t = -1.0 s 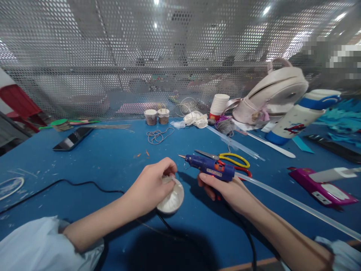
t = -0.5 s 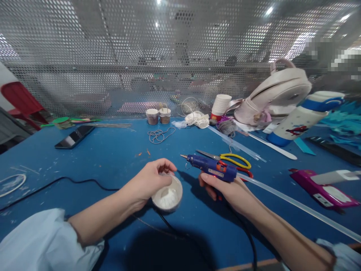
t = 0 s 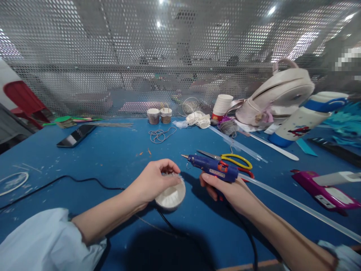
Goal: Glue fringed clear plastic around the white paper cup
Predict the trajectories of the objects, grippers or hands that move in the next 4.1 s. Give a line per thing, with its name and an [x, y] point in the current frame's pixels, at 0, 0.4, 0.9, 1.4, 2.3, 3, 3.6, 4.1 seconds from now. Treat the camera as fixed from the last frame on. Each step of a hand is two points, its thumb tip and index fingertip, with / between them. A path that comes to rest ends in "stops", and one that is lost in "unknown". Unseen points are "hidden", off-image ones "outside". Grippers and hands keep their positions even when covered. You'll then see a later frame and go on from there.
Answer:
white paper cup wrapped in fringed clear plastic: [170, 193] [169, 193] [169, 188] [170, 183] [173, 179] [185, 201] [184, 197] [187, 200]
blue hot glue gun with glue stick: [214, 168] [213, 169] [204, 161] [209, 161] [206, 160] [195, 172] [198, 170] [195, 174]
left hand: [182, 180]/[179, 173] [174, 185]/[177, 174] [172, 175]/[174, 165] [162, 152]/[161, 152] [170, 192]/[171, 163] [177, 213]/[189, 183] [175, 210]/[186, 182] [179, 211]/[189, 184]
right hand: [201, 173]/[203, 187] [199, 173]/[203, 188] [193, 165]/[197, 180] [198, 165]/[198, 178] [195, 165]/[195, 168] [195, 188]/[193, 182] [196, 186]/[193, 180] [190, 193]/[195, 183]

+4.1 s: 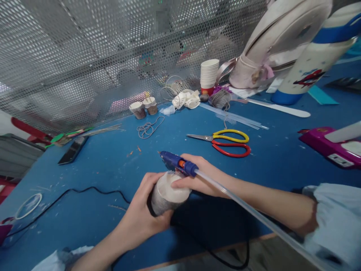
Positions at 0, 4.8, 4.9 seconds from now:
white paper cup wrapped in fringed clear plastic: [170, 193] [132, 163] [135, 162]
blue hot glue gun with glue stick: [179, 164] [170, 137] [170, 137]
right hand: [174, 184]/[180, 173] [150, 169]/[142, 169] [149, 168]/[142, 170]

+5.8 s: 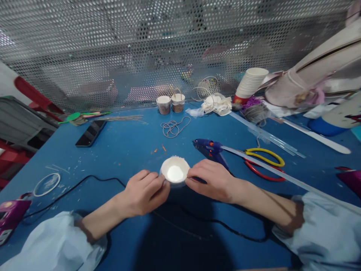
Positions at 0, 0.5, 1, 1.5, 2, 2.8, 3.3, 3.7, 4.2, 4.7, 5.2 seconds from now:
white paper cup wrapped in fringed clear plastic: [175, 171] [176, 169] [177, 169] [178, 164] [178, 166] [176, 169] [181, 175] [180, 173] [180, 175] stops
left hand: [166, 184]/[168, 183] [167, 181]/[171, 183] [166, 185]/[170, 185] [182, 176]/[189, 171] [181, 179]/[185, 174] [177, 178]/[177, 163] [180, 185]/[179, 166] [178, 185]/[172, 161] [173, 188]/[176, 158] [173, 166]/[172, 167] [173, 158]/[173, 167]
right hand: [188, 177]/[189, 180] [190, 179]/[190, 183] [189, 181]/[190, 184] [193, 176]/[191, 179] [186, 164]/[185, 158] [186, 163]/[189, 160] [183, 159]/[186, 164] [186, 161]/[191, 164] [198, 162]/[193, 155] [185, 163]/[182, 161] [184, 158]/[187, 167]

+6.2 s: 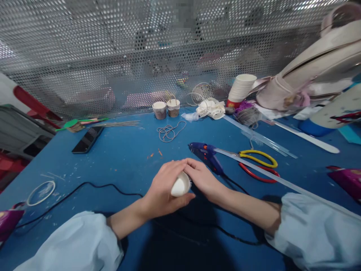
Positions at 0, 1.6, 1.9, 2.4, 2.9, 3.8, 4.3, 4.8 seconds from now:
white paper cup wrapped in fringed clear plastic: [178, 184] [177, 183] [177, 183] [166, 175] [169, 167] [167, 164] [169, 167] [170, 170]
left hand: [192, 195]/[189, 165] [172, 201]/[171, 170] [162, 177]/[161, 151] [169, 186]/[167, 151] [164, 172]/[168, 162] [168, 177]/[177, 173] [167, 175]/[170, 167] [164, 180]/[170, 181]
right hand: [180, 164]/[182, 171] [171, 198]/[174, 163] [171, 199]/[175, 162] [171, 199]/[174, 160] [179, 182]/[173, 158] [188, 190]/[174, 178] [209, 164]/[211, 152] [207, 155]/[203, 153]

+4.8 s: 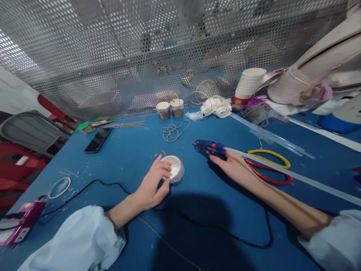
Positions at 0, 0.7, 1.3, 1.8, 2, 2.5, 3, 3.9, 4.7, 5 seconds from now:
white paper cup wrapped in fringed clear plastic: [172, 169] [170, 164] [170, 164] [170, 167] [169, 169] [171, 169] [174, 167] [180, 174] [173, 168] [173, 168]
blue hot glue gun with glue stick: [210, 149] [214, 196] [208, 190] [213, 176] [194, 181] [192, 179] [191, 180] [204, 170] [211, 162] [200, 162]
left hand: [166, 180]/[171, 180] [170, 171]/[169, 173] [171, 174]/[171, 169] [171, 174]/[175, 173] [171, 176]/[174, 177] [172, 178]/[173, 181] [174, 175]/[176, 177] [184, 193]/[189, 190] [177, 189]/[182, 187] [176, 186]/[182, 185]
right hand: [211, 155]/[207, 153] [208, 203]/[207, 197] [204, 194]/[204, 193] [199, 181]/[199, 174] [186, 182]/[182, 178] [184, 181]/[184, 177] [183, 183]/[182, 177] [194, 177]/[194, 174] [196, 168]/[196, 165] [188, 170]/[190, 175]

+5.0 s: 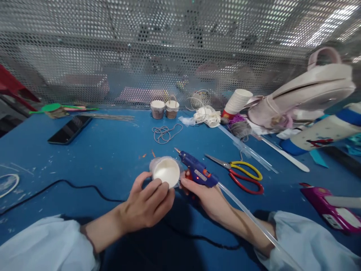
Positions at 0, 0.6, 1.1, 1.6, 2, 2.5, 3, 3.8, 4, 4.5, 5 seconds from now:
white paper cup wrapped in fringed clear plastic: [166, 172] [163, 169] [159, 163] [160, 164] [159, 163] [160, 165] stops
blue hot glue gun with glue stick: [198, 170] [191, 169] [197, 178] [191, 188] [189, 190] [189, 191] [188, 190] [188, 189] [188, 189] [192, 187] [202, 175]
left hand: [167, 193]/[173, 192] [167, 179]/[168, 182] [153, 162]/[151, 164] [155, 170]/[156, 171] [154, 170]/[155, 172] [156, 171]/[156, 174] [155, 171]/[155, 173] [154, 171]/[154, 174] [154, 172]/[154, 171] [157, 173]/[163, 167] [156, 174]/[164, 172]
right hand: [182, 177]/[183, 182] [173, 176]/[177, 179] [186, 183]/[190, 186] [185, 191]/[189, 196] [184, 195]/[189, 200] [184, 195]/[189, 200] [185, 194]/[191, 201] [184, 192]/[190, 199] [184, 194]/[190, 198] [187, 191]/[194, 198] [192, 178]/[200, 185]

